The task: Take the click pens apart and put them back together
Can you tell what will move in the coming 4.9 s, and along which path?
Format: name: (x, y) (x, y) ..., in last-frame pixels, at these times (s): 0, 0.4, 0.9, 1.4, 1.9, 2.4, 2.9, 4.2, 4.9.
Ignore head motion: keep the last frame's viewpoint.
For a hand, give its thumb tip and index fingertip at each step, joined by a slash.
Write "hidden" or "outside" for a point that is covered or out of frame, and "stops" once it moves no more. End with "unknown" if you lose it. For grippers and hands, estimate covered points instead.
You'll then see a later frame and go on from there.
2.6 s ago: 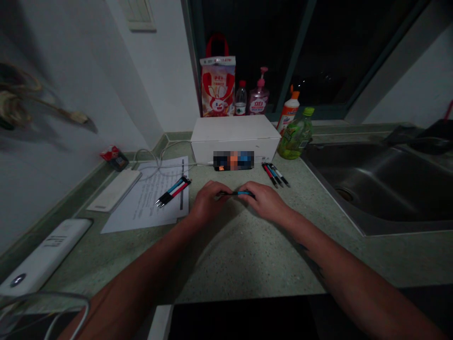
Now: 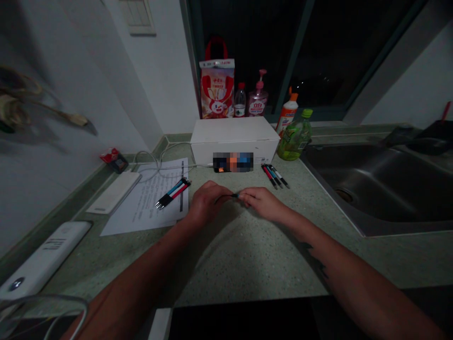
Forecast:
blue click pen: (236, 195) (237, 193) (245, 191) (245, 192) (244, 191) (244, 184) (243, 183) (284, 173) (282, 171)
red click pen: (176, 193) (176, 193) (176, 193) (176, 193) (176, 193) (176, 193) (176, 193) (176, 193) (211, 194)
left hand: (229, 196)/(232, 197) (227, 194)/(230, 193) (238, 210)/(241, 204) (238, 211)/(241, 204) (238, 212)/(241, 204) (230, 196)/(234, 198) (226, 193)/(229, 190) (221, 191)/(224, 188) (186, 187)/(186, 186)
right hand: (239, 196)/(241, 206) (238, 193)/(239, 197) (246, 180)/(245, 169) (246, 181)/(244, 166) (245, 181)/(242, 168) (252, 173)/(252, 174) (252, 172)/(253, 176) (286, 173)/(286, 174) (282, 171)/(280, 170)

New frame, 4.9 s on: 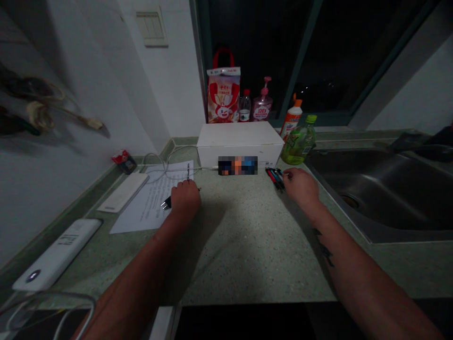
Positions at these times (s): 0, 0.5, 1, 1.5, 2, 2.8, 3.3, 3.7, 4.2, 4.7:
red click pen: (216, 196) (238, 198) (242, 193) (244, 194) (244, 195) (244, 198) (244, 197) (257, 184) (239, 196) (239, 196)
black pen grip section: hidden hidden (230, 194) (234, 195) (236, 196) (234, 200) (231, 199) (219, 191) (225, 201) (231, 211)
thin white ink refill: hidden hidden hidden hidden hidden hidden hidden (237, 187) (243, 208) (243, 208)
left hand: (191, 189)/(192, 189) (234, 204)/(238, 199) (229, 196)/(232, 197) (232, 199)/(232, 195) (232, 198)/(231, 201) (235, 204)/(239, 200) (233, 202)/(237, 201) (223, 192)/(225, 191) (234, 203)/(234, 195) (233, 200)/(236, 200)
right hand: (285, 175)/(283, 174) (239, 203)/(236, 201) (248, 193)/(243, 194) (244, 197)/(240, 196) (244, 198)/(240, 197) (243, 200)/(239, 200) (241, 201)/(239, 199) (256, 186)/(253, 185) (241, 197)/(238, 196) (240, 198)/(238, 196)

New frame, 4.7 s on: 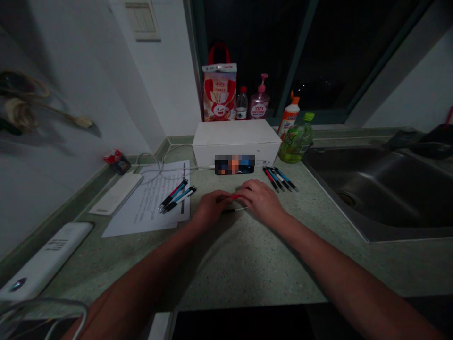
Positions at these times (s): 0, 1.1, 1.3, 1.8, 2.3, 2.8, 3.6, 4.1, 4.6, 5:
black pen grip section: (228, 212) (228, 212) hidden hidden hidden hidden (234, 201) (237, 199) (236, 195) (237, 195)
thin white ink refill: (241, 209) (241, 209) (239, 206) (236, 199) (238, 200) (232, 202) hidden hidden hidden (235, 204)
left hand: (230, 200)/(233, 200) (231, 212)/(231, 212) (229, 209)/(231, 209) (222, 200)/(225, 198) (222, 200)/(225, 201) (217, 206)/(215, 206) (230, 208)/(235, 202) (233, 199)/(231, 196) (231, 199)/(230, 197) (228, 197)/(231, 200)
right hand: (237, 198)/(235, 196) (239, 196)/(238, 197) (238, 204)/(237, 205) (247, 194)/(244, 196) (248, 198)/(245, 199) (239, 202)/(236, 200) (236, 201)/(234, 200) (233, 205)/(233, 201) (238, 198)/(236, 197) (239, 197)/(237, 195)

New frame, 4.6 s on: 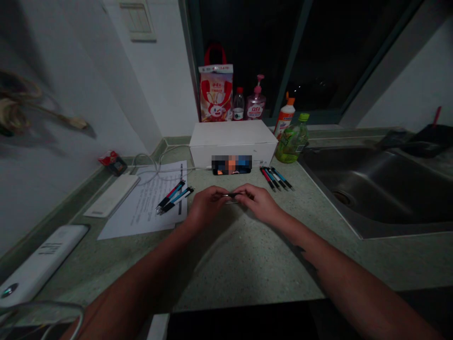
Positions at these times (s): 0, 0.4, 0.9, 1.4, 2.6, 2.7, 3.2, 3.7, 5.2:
black pen grip section: (234, 195) (234, 195) (232, 195) (234, 195) (237, 209) (237, 209) (238, 201) (239, 198) (239, 195)
left hand: (228, 199)/(228, 197) (225, 197)/(228, 200) (228, 198)/(229, 198) (227, 198)/(229, 199) (220, 204)/(221, 206) (218, 203)/(219, 206) (223, 201)/(224, 201) (224, 199)/(229, 195) (229, 198)/(228, 196)
right hand: (235, 198)/(233, 197) (236, 196)/(234, 195) (233, 197)/(232, 196) (234, 197)/(232, 194) (237, 214)/(235, 212) (236, 212)/(236, 210) (236, 205)/(236, 203) (236, 201)/(237, 200) (235, 199)/(235, 192)

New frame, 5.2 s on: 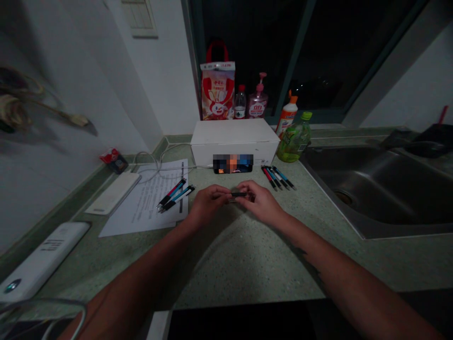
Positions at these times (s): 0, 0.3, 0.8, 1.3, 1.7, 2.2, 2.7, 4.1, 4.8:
red click pen: (232, 195) (232, 195) (232, 195) (232, 195) (232, 195) (232, 195) (232, 195) (239, 191) (249, 183)
black pen grip section: (240, 195) (239, 195) (236, 196) (242, 214) stops
thin white ink refill: (233, 202) (233, 202) (233, 202) (233, 202) (233, 202) (233, 202) (233, 202) (236, 203) (232, 186)
left hand: (230, 197)/(229, 195) (230, 196)/(228, 195) (229, 199)/(230, 198) (231, 212)/(233, 214) (223, 197)/(224, 201) (216, 201)/(219, 206) (224, 203)/(225, 207) (228, 201)/(227, 198) (217, 187)/(222, 190)
right hand: (236, 198)/(236, 191) (236, 199)/(235, 193) (238, 194)/(238, 200) (244, 201)/(243, 202) (244, 200)/(243, 202) (244, 200)/(244, 203) (242, 201)/(241, 204) (239, 194)/(239, 193) (251, 185)/(249, 184)

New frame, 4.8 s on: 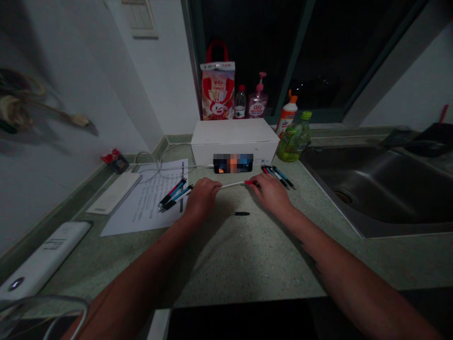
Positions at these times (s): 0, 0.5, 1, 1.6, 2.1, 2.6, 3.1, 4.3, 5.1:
red click pen: (249, 182) (238, 194) (245, 182) (245, 183) (245, 184) (244, 186) (240, 194) stops
black pen grip section: (242, 213) (242, 213) (241, 213) (219, 182) (219, 184) (222, 186) (230, 194) stops
thin white ink refill: (232, 185) (231, 196) (235, 182) (234, 182) (234, 184) (234, 186) hidden hidden hidden
left hand: (217, 187)/(222, 189) (226, 196)/(230, 197) (238, 217)/(239, 213) (213, 186)/(216, 185) (213, 186)/(216, 185) (214, 186)/(216, 185) (224, 193)/(227, 196) (224, 193)/(224, 192) (226, 194)/(224, 192)
right hand: (251, 184)/(249, 184) (239, 195)/(237, 195) (248, 187)/(240, 183) (250, 187)/(239, 184) (250, 186)/(240, 184) (249, 188)/(239, 185) (238, 194)/(236, 195) stops

